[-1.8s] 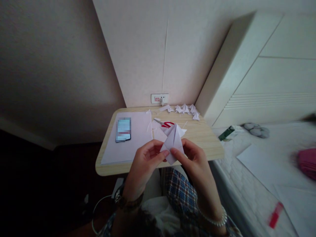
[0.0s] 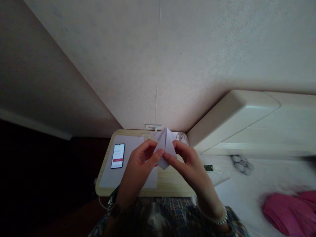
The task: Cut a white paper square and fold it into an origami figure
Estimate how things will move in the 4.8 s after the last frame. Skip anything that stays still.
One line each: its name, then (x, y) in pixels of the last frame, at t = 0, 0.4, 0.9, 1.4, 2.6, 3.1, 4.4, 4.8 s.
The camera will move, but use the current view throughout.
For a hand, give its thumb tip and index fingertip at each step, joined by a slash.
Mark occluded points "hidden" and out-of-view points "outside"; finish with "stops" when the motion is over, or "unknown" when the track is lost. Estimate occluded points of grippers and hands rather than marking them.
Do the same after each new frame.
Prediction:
folded white origami paper: (165, 145) (179, 138) (189, 134) (177, 146) (141, 192) (137, 187) (129, 225) outside
left hand: (166, 150)/(162, 151) (183, 144)/(176, 145) (193, 137)/(185, 141) (179, 150)/(174, 151) (141, 197)/(137, 199) (135, 190)/(133, 190) (129, 235)/(126, 225) outside
right hand: (161, 154)/(167, 159) (176, 146)/(180, 152) (186, 140)/(190, 147) (175, 152)/(178, 157) (140, 196)/(141, 199) (135, 191)/(136, 193) (129, 230)/(131, 233) outside

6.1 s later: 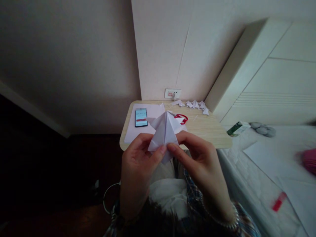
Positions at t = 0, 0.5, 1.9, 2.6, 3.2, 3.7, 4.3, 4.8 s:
folded white origami paper: (165, 133) (159, 133) (161, 136) (167, 133) (164, 142) (164, 141) (162, 142) (163, 147)
left hand: (165, 143)/(160, 141) (161, 149)/(148, 135) (157, 144)/(151, 148) (158, 141)/(156, 142) (162, 143)/(158, 148) (169, 140)/(159, 134) (165, 134)/(159, 142) (164, 135)/(159, 137)
right hand: (167, 144)/(167, 149) (155, 136)/(164, 148) (156, 143)/(169, 154) (163, 140)/(171, 148) (160, 149)/(168, 157) (162, 148)/(170, 156) (160, 150)/(166, 157) (162, 152)/(170, 160)

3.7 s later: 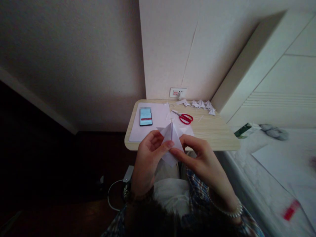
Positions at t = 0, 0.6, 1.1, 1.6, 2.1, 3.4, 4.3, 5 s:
folded white origami paper: (171, 141) (170, 142) (171, 147) (171, 150) (166, 155) (169, 144) (170, 138) (170, 138)
left hand: (177, 140)/(166, 134) (173, 134)/(167, 143) (173, 135)/(168, 137) (169, 137)/(165, 139) (171, 142)/(165, 144) (172, 143)/(165, 135) (172, 142)/(160, 127) (171, 144)/(162, 135)
right hand: (170, 148)/(177, 156) (167, 150)/(173, 157) (170, 153)/(178, 161) (168, 156)/(180, 165) (165, 160)/(178, 169) (166, 152)/(173, 160) (170, 144)/(175, 151) (170, 145)/(174, 152)

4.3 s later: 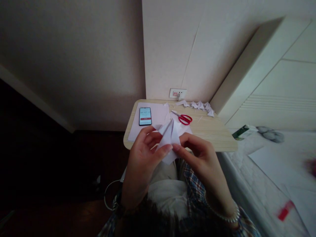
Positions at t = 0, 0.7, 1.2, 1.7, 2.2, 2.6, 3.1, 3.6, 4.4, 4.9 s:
folded white origami paper: (170, 138) (171, 139) (170, 136) (170, 138) (167, 139) (161, 149) (167, 148) (170, 145) (178, 131) (176, 75)
left hand: (172, 143)/(160, 128) (171, 144)/(162, 135) (163, 138)/(160, 136) (169, 150)/(162, 141) (168, 146)/(161, 135) (166, 140)/(163, 137) (169, 144)/(170, 142) (175, 149)/(173, 149) (186, 130)/(182, 128) (180, 71)/(180, 70)
right hand: (171, 144)/(175, 151) (170, 146)/(174, 153) (172, 145)/(176, 154) (173, 146)/(178, 156) (172, 148)/(176, 158) (166, 155)/(172, 164) (173, 146)/(176, 150) (175, 146)/(176, 145) (178, 123)/(182, 123) (183, 73)/(184, 63)

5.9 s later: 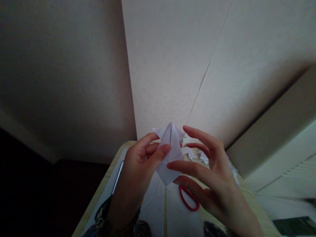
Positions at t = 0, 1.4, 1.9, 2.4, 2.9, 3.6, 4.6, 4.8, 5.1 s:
folded white origami paper: (170, 151) (174, 147) (175, 147) (176, 147) (181, 148) (178, 144) (185, 144) (188, 143) (185, 141)
left hand: (177, 142)/(173, 137) (181, 163)/(166, 130) (181, 159)/(166, 132) (180, 155)/(167, 130) (181, 147)/(175, 135) (192, 159)/(175, 134) (196, 159)/(188, 142) (193, 156)/(188, 140) (189, 155)/(189, 141)
right hand: (176, 174)/(168, 168) (188, 170)/(180, 166) (193, 173)/(179, 165) (188, 176)/(184, 154) (193, 166)/(189, 162) (191, 159)/(187, 159) (189, 155)/(191, 161) (189, 155)/(194, 159) (189, 152)/(193, 158)

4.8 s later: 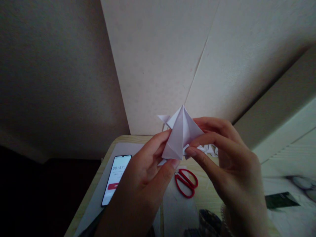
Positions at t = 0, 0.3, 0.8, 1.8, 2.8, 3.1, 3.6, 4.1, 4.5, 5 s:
folded white origami paper: (182, 134) (179, 132) (184, 136) (177, 159) (190, 163) (192, 167) (195, 174) (196, 173) (182, 163) (181, 163)
left hand: (188, 148)/(181, 130) (183, 146)/(183, 131) (185, 148)/(183, 132) (177, 162)/(175, 147) (187, 161)/(192, 153) (189, 163)/(193, 158) (192, 164)/(194, 167) (184, 162)/(188, 159) (169, 151)/(181, 153) (172, 152)/(184, 149)
right hand: (183, 146)/(189, 151) (183, 144)/(187, 150) (187, 153)/(199, 127) (186, 157)/(183, 142) (202, 155)/(202, 154) (200, 157)/(205, 154) (200, 154)/(205, 154) (202, 145)/(207, 149) (194, 153)/(197, 155) (194, 149)/(198, 148)

